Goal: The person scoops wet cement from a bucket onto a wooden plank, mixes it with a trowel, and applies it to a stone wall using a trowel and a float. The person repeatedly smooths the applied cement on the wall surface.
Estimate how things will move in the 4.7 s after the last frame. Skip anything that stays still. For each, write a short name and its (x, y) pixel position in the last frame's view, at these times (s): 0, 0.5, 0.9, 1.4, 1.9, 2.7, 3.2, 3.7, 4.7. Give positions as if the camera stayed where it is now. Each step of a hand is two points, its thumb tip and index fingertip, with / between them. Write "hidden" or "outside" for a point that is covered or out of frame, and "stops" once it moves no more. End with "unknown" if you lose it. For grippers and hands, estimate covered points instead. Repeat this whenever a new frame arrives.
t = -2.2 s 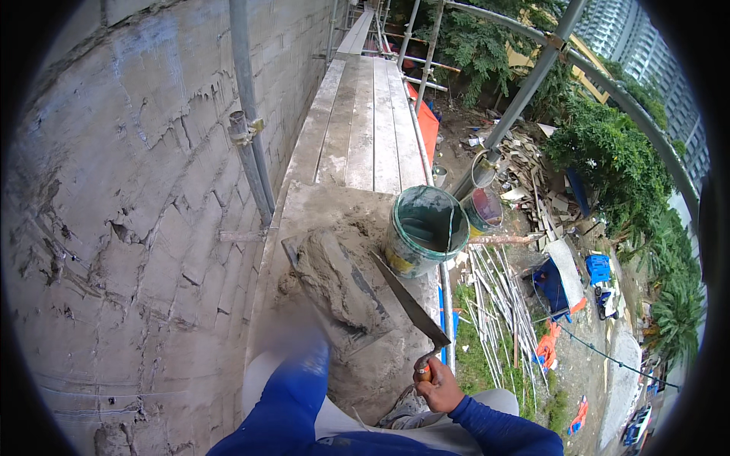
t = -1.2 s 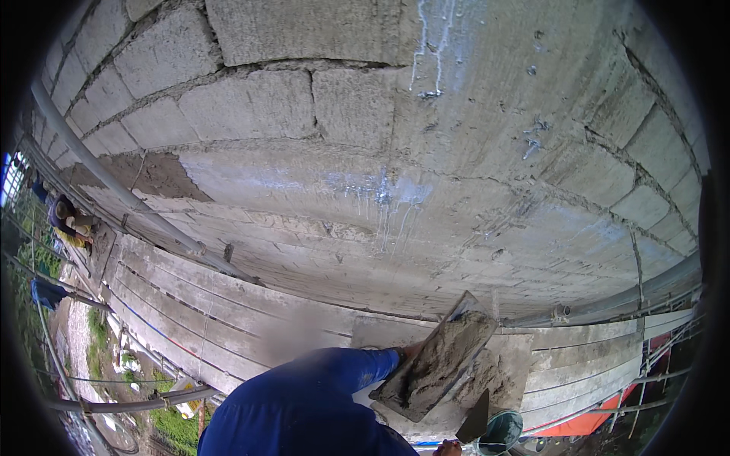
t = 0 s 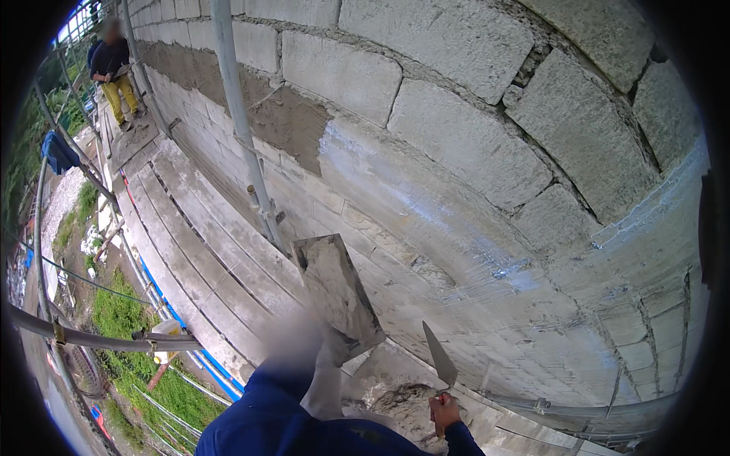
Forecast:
pointed steel trowel with wooden handle: (443, 365) (414, 305) (408, 274) (397, 255) (396, 205) (488, 247) (380, 236) (398, 281) (370, 311)
rectangular plastering float with red handle: (338, 296) (328, 247) (340, 223) (340, 204) (333, 135) (299, 106) hidden hidden hidden
left hand: (330, 284)/(343, 283) (318, 241)/(327, 238) (329, 218)/(335, 216) (327, 197)/(330, 198) (318, 122)/(327, 130) (270, 98)/(288, 91) unknown
right hand: (430, 400)/(435, 406) (417, 337)/(426, 339) (406, 298)/(415, 298) (398, 275)/(406, 273) (400, 239)/(409, 239) (477, 297)/(482, 293) (411, 282)/(421, 281) (425, 312)/(437, 307) (396, 315)/(398, 308)

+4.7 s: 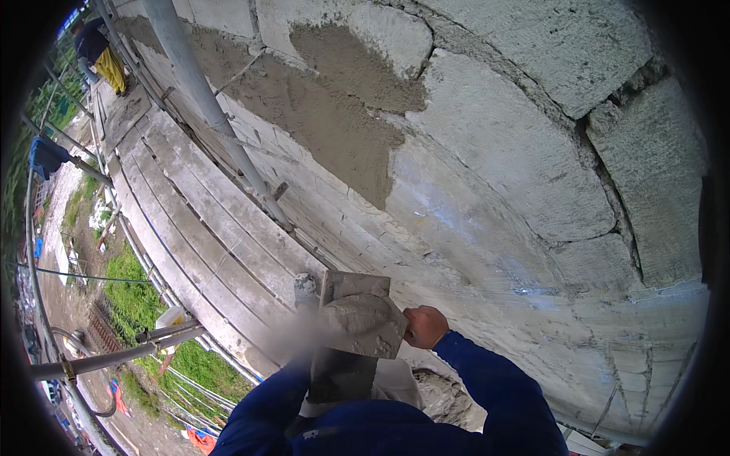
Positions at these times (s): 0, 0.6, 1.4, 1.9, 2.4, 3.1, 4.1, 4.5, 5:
pointed steel trowel with wooden handle: (376, 325) (484, 276) (440, 300) (420, 313) (400, 322) (440, 286) (420, 332) (413, 323) (413, 370)
rectangular plastering float with red handle: hidden (362, 229) (293, 40) (322, 231) (330, 273) (337, 333) (387, 212) (378, 140) (370, 288)
right hand: (404, 331)/(408, 323) (474, 324)/(479, 326) (432, 347)/(439, 350) (452, 338)/(458, 333) (422, 364)/(428, 359) (428, 320)/(432, 321) (395, 374)/(400, 377) (386, 350)/(389, 358) (391, 393)/(392, 397)

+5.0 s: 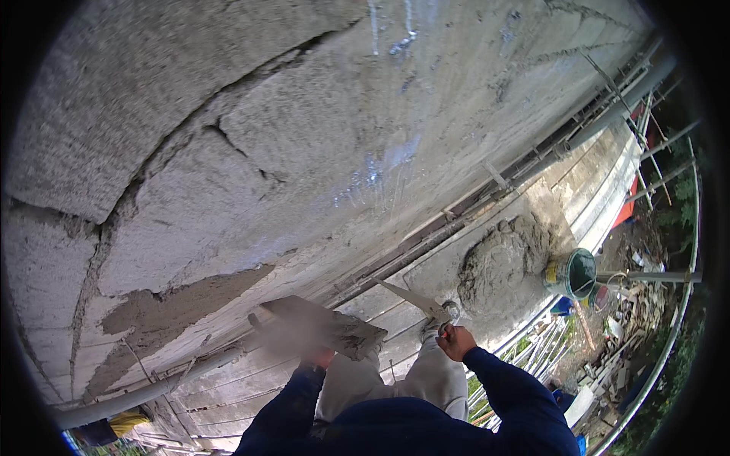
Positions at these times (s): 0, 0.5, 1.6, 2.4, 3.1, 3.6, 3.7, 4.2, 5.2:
pointed steel trowel with wooden handle: (428, 306) (497, 298) (496, 287) (541, 274) (433, 276) (394, 234) (380, 228) (341, 215) (365, 221)
rectangular plastering float with red handle: (319, 327) (474, 296) hidden hidden hidden hidden (305, 279) (255, 278) (246, 361)
left hand: (329, 320)/(333, 311) (470, 291)/(470, 293) unknown
right hand: (438, 339)/(445, 337) (492, 324)/(494, 327) (490, 294)/(490, 297) (526, 299)/(526, 300) (442, 339)/(446, 328) (427, 251)/(426, 241) (412, 239)/(409, 229) (387, 225)/(379, 214) (438, 226)/(430, 209)

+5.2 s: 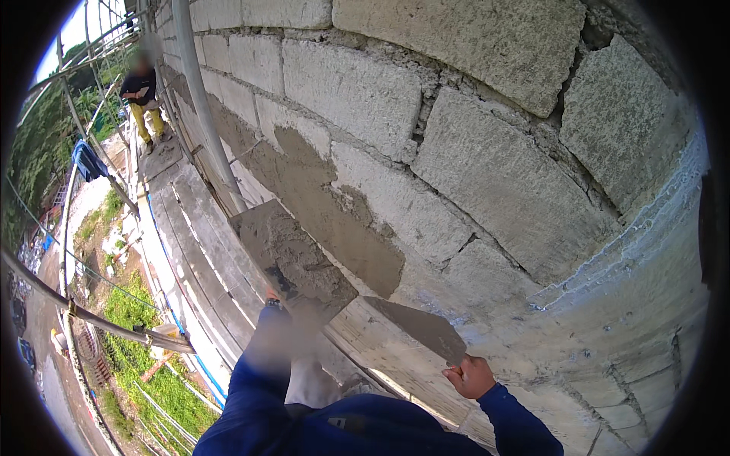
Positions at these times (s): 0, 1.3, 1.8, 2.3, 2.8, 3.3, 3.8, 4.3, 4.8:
pointed steel trowel with wooden handle: (433, 331) (391, 254) (325, 148) (405, 321) (413, 405) outside (361, 450) outside (367, 455)
rectangular plastering float with red handle: (293, 262) (283, 307) (307, 285) (324, 214) (408, 272) (388, 412) (357, 423) (346, 372) (332, 362)
left hand: (272, 261)/(288, 252) (270, 293)/(285, 294) (301, 277)/(313, 277) (316, 211)/(319, 210) (393, 269)/(404, 261) (398, 403)/(396, 412) (367, 421)/(362, 421) (351, 370)/(347, 371) (341, 356)/(336, 361)
right hand: (444, 374)/(452, 367) (411, 291)/(421, 279) (333, 183)/(344, 179) (380, 362)/(393, 361) (384, 435)/(392, 437) outside (348, 441)/(342, 443) outside (359, 450)/(358, 450)

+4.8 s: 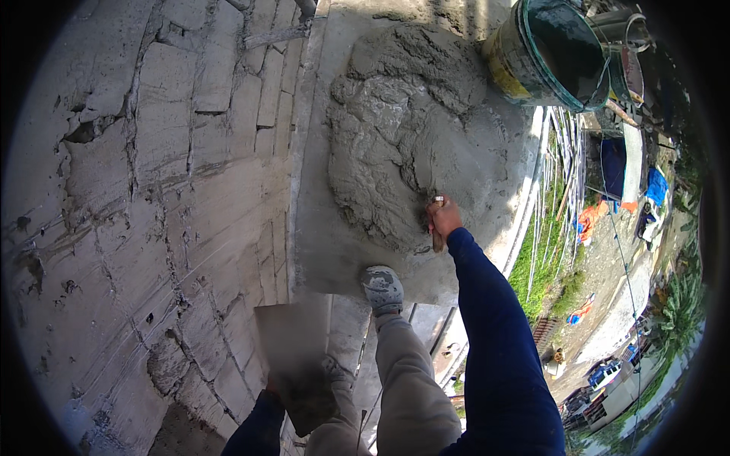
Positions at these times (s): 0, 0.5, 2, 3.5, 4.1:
pointed steel trowel with wooden handle: (433, 182) (395, 292) (126, 306) outside outside
rectangular plastering float with red handle: (297, 365) (287, 299) (193, 383) outside outside
left hand: (281, 362)/(292, 359) (276, 304)/(296, 294) (200, 390)/(188, 380) outside outside
right hand: (427, 207)/(428, 207) (390, 386)/(399, 370) (124, 328)/(118, 311) unknown

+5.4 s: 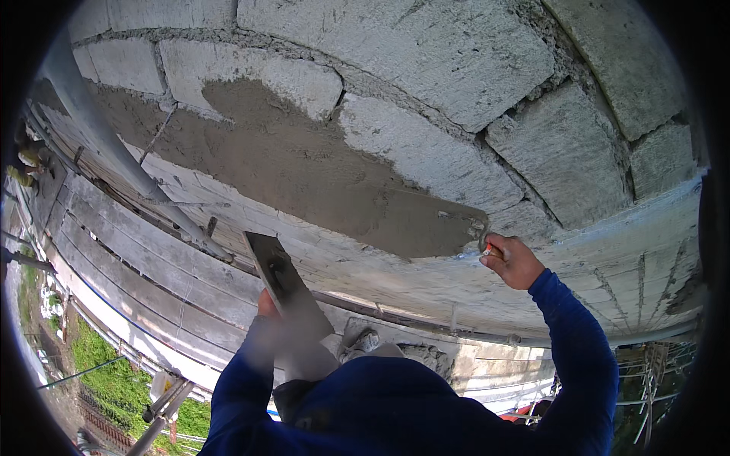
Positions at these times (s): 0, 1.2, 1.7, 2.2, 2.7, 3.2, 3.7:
pointed steel trowel with wooden handle: (451, 228) (411, 386) (404, 377) (358, 408) (394, 379) (386, 383) (417, 384)
rectangular plastering float with red handle: (289, 287) (426, 362) (355, 335) (331, 329) (337, 337) (345, 340) (371, 334)
left hand: (277, 279)/(294, 274) (434, 353)/(428, 358) (363, 332)/(358, 328) (332, 330)/(328, 325) (336, 341)/(331, 338) (347, 339)/(342, 341) (375, 336)/(369, 334)
right hand: (483, 260)/(486, 252) (397, 404)/(397, 407) (395, 375)/(387, 376) (352, 399)/(347, 399) (385, 375)/(383, 379) (378, 380)/(376, 382) (407, 384)/(406, 386)

